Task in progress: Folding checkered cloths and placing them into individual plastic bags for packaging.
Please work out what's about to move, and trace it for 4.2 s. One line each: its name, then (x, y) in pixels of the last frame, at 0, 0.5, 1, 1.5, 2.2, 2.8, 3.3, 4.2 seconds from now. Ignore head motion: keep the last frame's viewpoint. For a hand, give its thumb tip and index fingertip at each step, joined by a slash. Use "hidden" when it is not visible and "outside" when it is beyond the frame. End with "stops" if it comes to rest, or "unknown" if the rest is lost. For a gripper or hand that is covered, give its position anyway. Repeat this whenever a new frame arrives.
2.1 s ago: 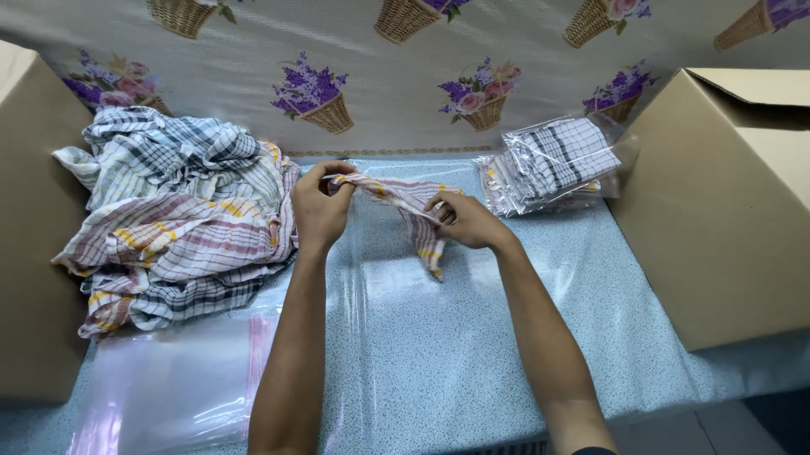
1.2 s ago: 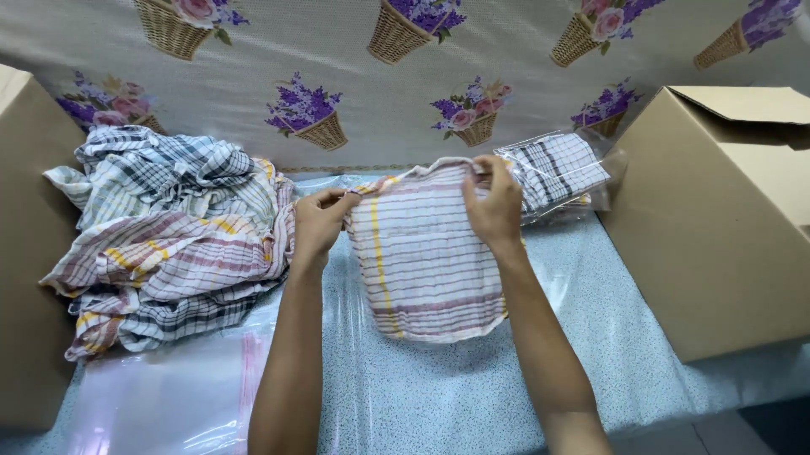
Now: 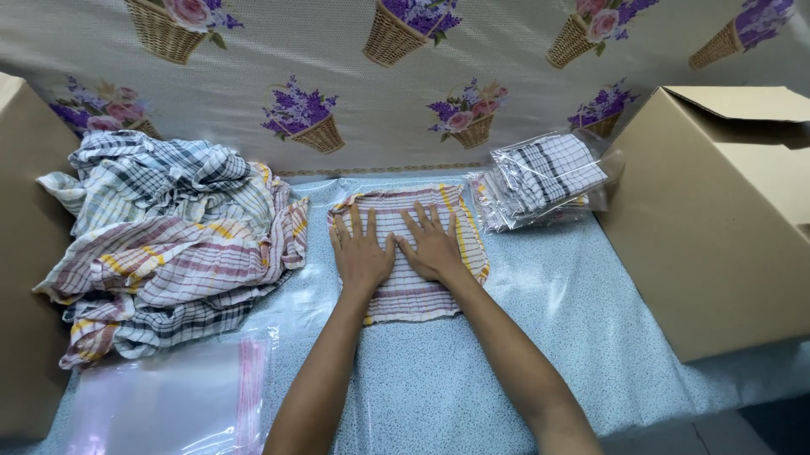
white checkered cloth with maroon and yellow stripes: (408, 253) (403, 254) (395, 255) (384, 240) (407, 255) (402, 257) (409, 247) (408, 231)
left hand: (392, 235)/(373, 213) (388, 232)/(364, 211) (396, 229)/(387, 226) (434, 282)/(422, 252) (402, 261)/(398, 255) (359, 274)/(361, 265) (364, 243)/(370, 228) (356, 211)/(360, 205)
right hand: (395, 236)/(400, 213) (407, 227)/(420, 205) (440, 288)/(431, 276) (434, 238)/(432, 240) (453, 231)/(453, 221) (461, 233)/(454, 228) (458, 224)/(454, 217) (466, 194)/(463, 179)

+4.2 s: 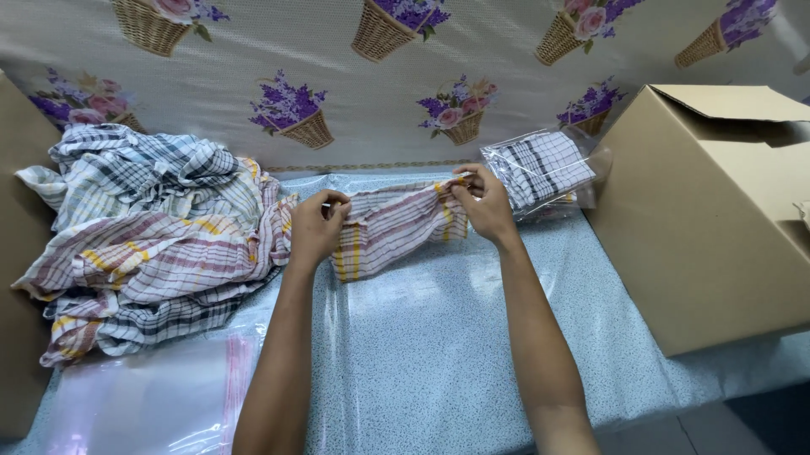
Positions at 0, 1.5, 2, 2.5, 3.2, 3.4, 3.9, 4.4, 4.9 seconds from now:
white checkered cloth with maroon and yellow stripes: (397, 227) (397, 231) (395, 217) (399, 178) (385, 233) (380, 235) (381, 228) (383, 227) (372, 229)
left hand: (345, 207)/(350, 201) (323, 212)/(331, 204) (314, 207)/(321, 196) (320, 193)/(321, 193) (310, 208)/(304, 199) (317, 211)/(302, 202) (377, 228)/(369, 213) (378, 232)/(338, 199) (448, 271)/(440, 239)
right hand: (456, 191)/(453, 175) (458, 204)/(460, 189) (473, 204)/(468, 182) (484, 173)/(481, 176) (453, 200)/(455, 192) (443, 203)/(442, 194) (379, 241)/(380, 217) (401, 232)/(423, 203) (439, 216)/(444, 208)

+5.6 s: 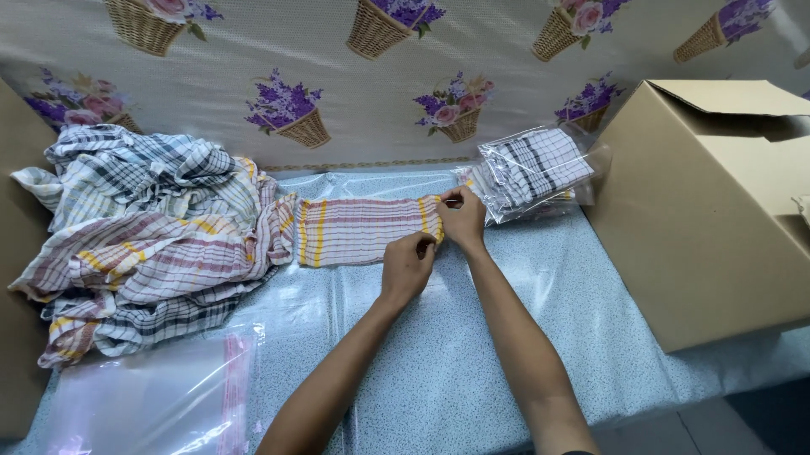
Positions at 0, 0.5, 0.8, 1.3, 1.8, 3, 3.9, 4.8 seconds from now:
left hand: (432, 245)/(436, 240) (423, 254)/(424, 251) (406, 247)/(399, 242) (403, 256)/(391, 233) (333, 223)/(322, 216) (365, 211)/(370, 195) (329, 208)/(321, 210) (382, 247)/(367, 230)
right hand: (439, 208)/(442, 200) (425, 205)/(425, 197) (416, 211)/(409, 201) (405, 214)/(408, 211) (405, 216)/(402, 205) (399, 199)/(404, 188) (351, 219)/(355, 209) (392, 218)/(378, 199)

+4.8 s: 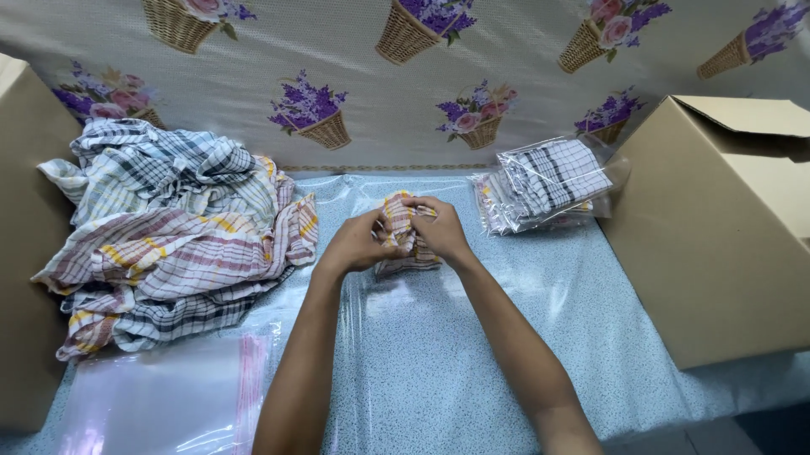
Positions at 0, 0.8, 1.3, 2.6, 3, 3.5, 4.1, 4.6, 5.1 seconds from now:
white checkered cloth with maroon and yellow stripes: (402, 234) (423, 236) (426, 237) (428, 234) (418, 243) stops
clear plastic bag: (168, 396) (168, 396) (168, 396) (168, 396) (168, 396) (168, 396) (168, 396) (168, 396) (168, 418)
left hand: (404, 254)/(388, 235) (416, 234)/(416, 221) (439, 287)/(425, 206) (441, 265)/(420, 220) (428, 270)/(401, 222) (427, 272)/(398, 224) (435, 274)/(402, 228) (443, 274)/(405, 217) (430, 262)/(407, 225)
right hand: (413, 224)/(400, 205) (436, 223)/(427, 205) (430, 228)/(427, 197) (446, 226)/(435, 207) (407, 232)/(409, 208) (404, 240)/(410, 210) (413, 228)/(417, 205) (221, 372)/(210, 343) (239, 353)/(224, 336)

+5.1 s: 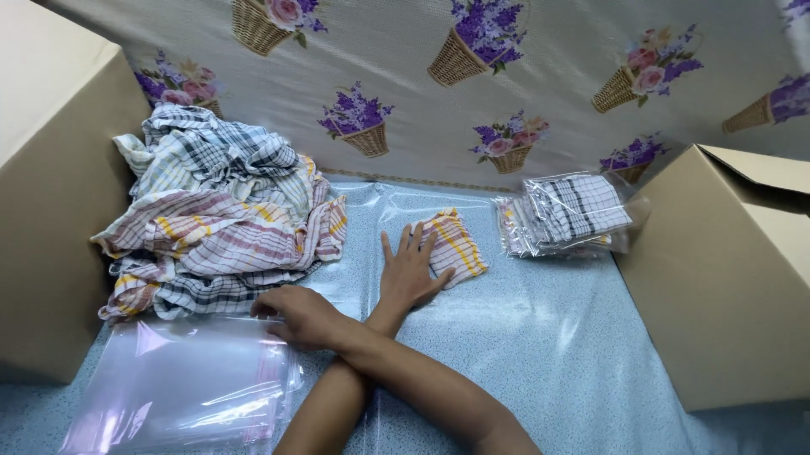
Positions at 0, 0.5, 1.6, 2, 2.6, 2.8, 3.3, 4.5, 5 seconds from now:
clear plastic bag: (187, 384) (195, 368) (387, 165) (403, 167) (377, 215) (372, 213) (370, 216) stops
left hand: (455, 268)/(435, 232) (456, 268)/(434, 233) (392, 199)/(410, 203) (385, 190)/(366, 176) (401, 244)/(399, 231) (396, 237)/(396, 227) (397, 238)/(396, 227) (394, 232)/(393, 226) (395, 223)/(395, 224)
right hand: (267, 330)/(255, 311) (253, 308)/(248, 293) (428, 184)/(432, 166) (447, 189)/(453, 178) (423, 223)/(428, 204) (433, 236)/(466, 205) (440, 225)/(460, 199) (448, 230)/(444, 215) (427, 250)/(416, 234)

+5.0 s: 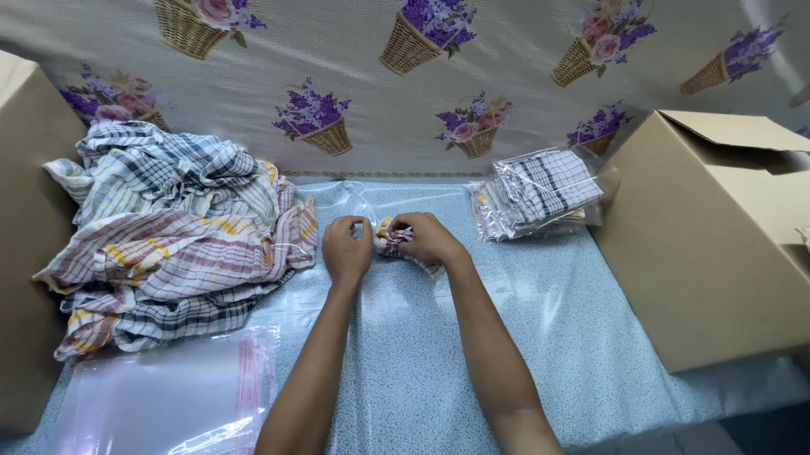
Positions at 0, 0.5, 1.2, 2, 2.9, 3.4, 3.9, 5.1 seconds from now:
white checkered cloth with maroon and yellow stripes: (405, 244) (398, 254) (401, 252) (429, 250) (406, 230) (404, 223) (398, 216) (416, 204)
clear plastic bag: (335, 215) (331, 213) (338, 212) (382, 207) (387, 173) (388, 186) (388, 202) (397, 210)
left hand: (366, 223)/(367, 223) (379, 219)/(379, 219) (372, 231)/(378, 221) (411, 234)/(377, 201) (382, 208)/(371, 204) (395, 216)/(379, 202) (360, 192)/(355, 188) (380, 215)/(370, 200)
right hand: (401, 247)/(388, 232) (379, 237)/(378, 217) (388, 230)/(395, 218) (421, 210)/(428, 188) (408, 200)/(431, 172) (412, 194)/(428, 179) (421, 192)/(418, 198) (415, 194)/(421, 168)

